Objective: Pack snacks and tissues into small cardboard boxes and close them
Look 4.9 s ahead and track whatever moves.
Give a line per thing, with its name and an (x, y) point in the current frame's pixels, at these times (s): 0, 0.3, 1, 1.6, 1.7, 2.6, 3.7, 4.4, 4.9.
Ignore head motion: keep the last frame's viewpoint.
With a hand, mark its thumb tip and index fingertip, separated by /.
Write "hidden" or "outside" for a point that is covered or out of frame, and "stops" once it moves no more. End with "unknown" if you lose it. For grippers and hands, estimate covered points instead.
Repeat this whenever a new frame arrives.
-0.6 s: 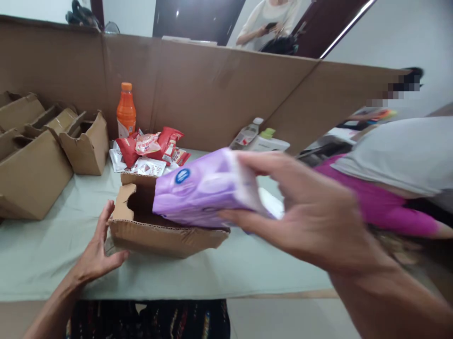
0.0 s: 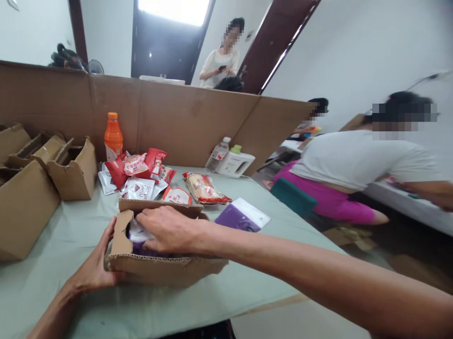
worn small cardboard box: (166, 247) (162, 246) (170, 240) (165, 242) (164, 242) (166, 242) (197, 249) (189, 248) (302, 221)
purple tissue pack: (142, 235) (141, 240) (148, 248) (148, 248) (148, 248) (148, 248) hidden hidden hidden
purple tissue pack: (242, 217) (242, 217) (244, 219) (195, 228) (194, 228) (182, 251) hidden hidden hidden
left hand: (129, 273)/(115, 215) (130, 276)/(117, 217) (128, 271)/(114, 215) (128, 277)/(117, 219) (128, 277)/(118, 219) (128, 281)/(119, 219) (129, 254)/(131, 226) (127, 256)/(136, 239) (183, 270)/(191, 251)
right hand: (146, 245)/(143, 230) (137, 256)/(132, 234) (241, 213)/(246, 199) (202, 236)/(180, 210) (199, 238)/(178, 217) (192, 255)/(183, 258) (198, 252)/(179, 230) (193, 284)/(169, 244) (307, 228)/(301, 212)

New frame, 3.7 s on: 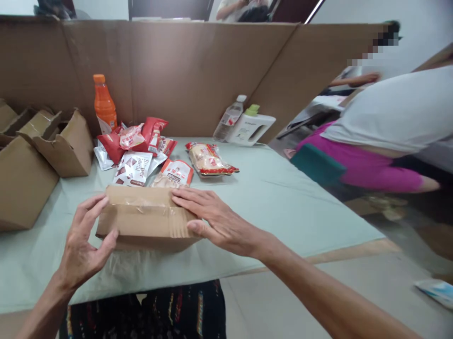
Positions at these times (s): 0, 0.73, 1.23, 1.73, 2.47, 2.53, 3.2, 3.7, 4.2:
worn small cardboard box: (149, 217) (146, 218) (300, 184) (281, 139) (279, 147) stops
small cardboard box with torn flaps: (65, 144) (65, 144) (65, 144) (65, 144) (65, 144) (65, 144) (69, 187) (156, 236) (147, 240)
left hand: (112, 224)/(110, 198) (112, 226)/(120, 211) (172, 236)/(181, 219) (180, 237)/(188, 219) (169, 231)/(167, 212) (143, 208)/(142, 192) (51, 198)/(55, 188) (82, 251)/(103, 264) (85, 270)/(109, 270)
right hand: (181, 219)/(166, 200) (176, 248)/(155, 214) (313, 191)/(312, 174) (286, 134)/(299, 130) (174, 196)/(169, 188) (176, 195)/(171, 190) (183, 194)/(176, 190) (180, 194)/(178, 195) (174, 199)/(168, 199)

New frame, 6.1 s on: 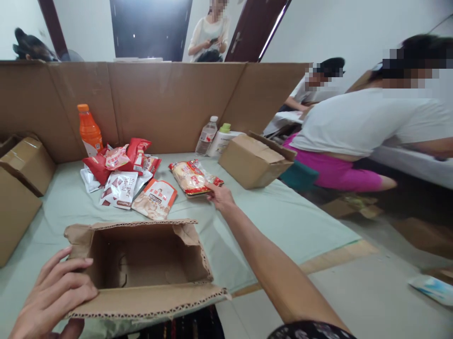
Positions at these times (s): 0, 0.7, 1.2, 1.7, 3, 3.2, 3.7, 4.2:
small cardboard box with torn flaps: hidden (155, 266) (146, 286) (145, 276) (153, 253) (159, 252) (159, 250) (155, 263)
red and clear rice cracker bag: hidden (267, 165) (167, 237) (143, 260) (157, 255) stops

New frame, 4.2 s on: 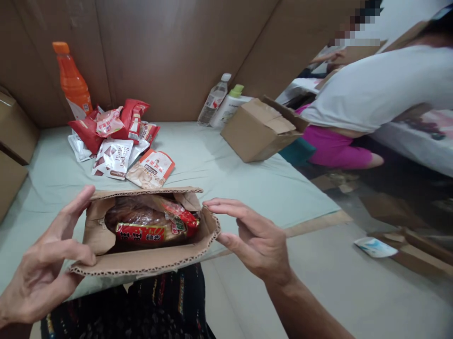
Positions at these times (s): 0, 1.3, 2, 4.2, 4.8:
small cardboard box with torn flaps: (147, 233) (151, 251) (146, 250) (329, 163) (245, 189)
left hand: (79, 248)/(93, 264) (109, 279)/(122, 271) (107, 287)/(122, 271) (134, 240)/(138, 228) (124, 265)/(132, 248)
right hand: (213, 231)/(209, 211) (223, 230)/(206, 216) (208, 254)/(190, 241) (319, 174)/(331, 154) (158, 197)/(152, 185)

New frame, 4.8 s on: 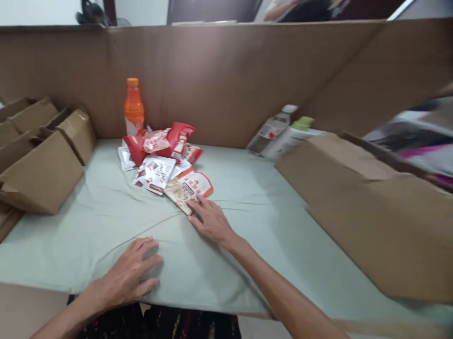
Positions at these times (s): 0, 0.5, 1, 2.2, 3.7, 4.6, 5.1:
small cardboard box with wide flap: (41, 174) (35, 175) (158, 238) (160, 243) (160, 250) hidden hidden
orange and white nut pouch: (189, 189) (189, 189) (189, 189) (189, 189) (189, 189) (182, 191) (241, 195)
left hand: (150, 276)/(160, 261) (26, 175)/(17, 162) (101, 264)/(115, 273) unknown
right hand: (192, 217)/(188, 203) (182, 216)/(178, 206) (206, 200)/(197, 194) (185, 216)/(180, 213) (218, 245)/(206, 230) (193, 187)/(199, 189) (263, 197)/(266, 200)

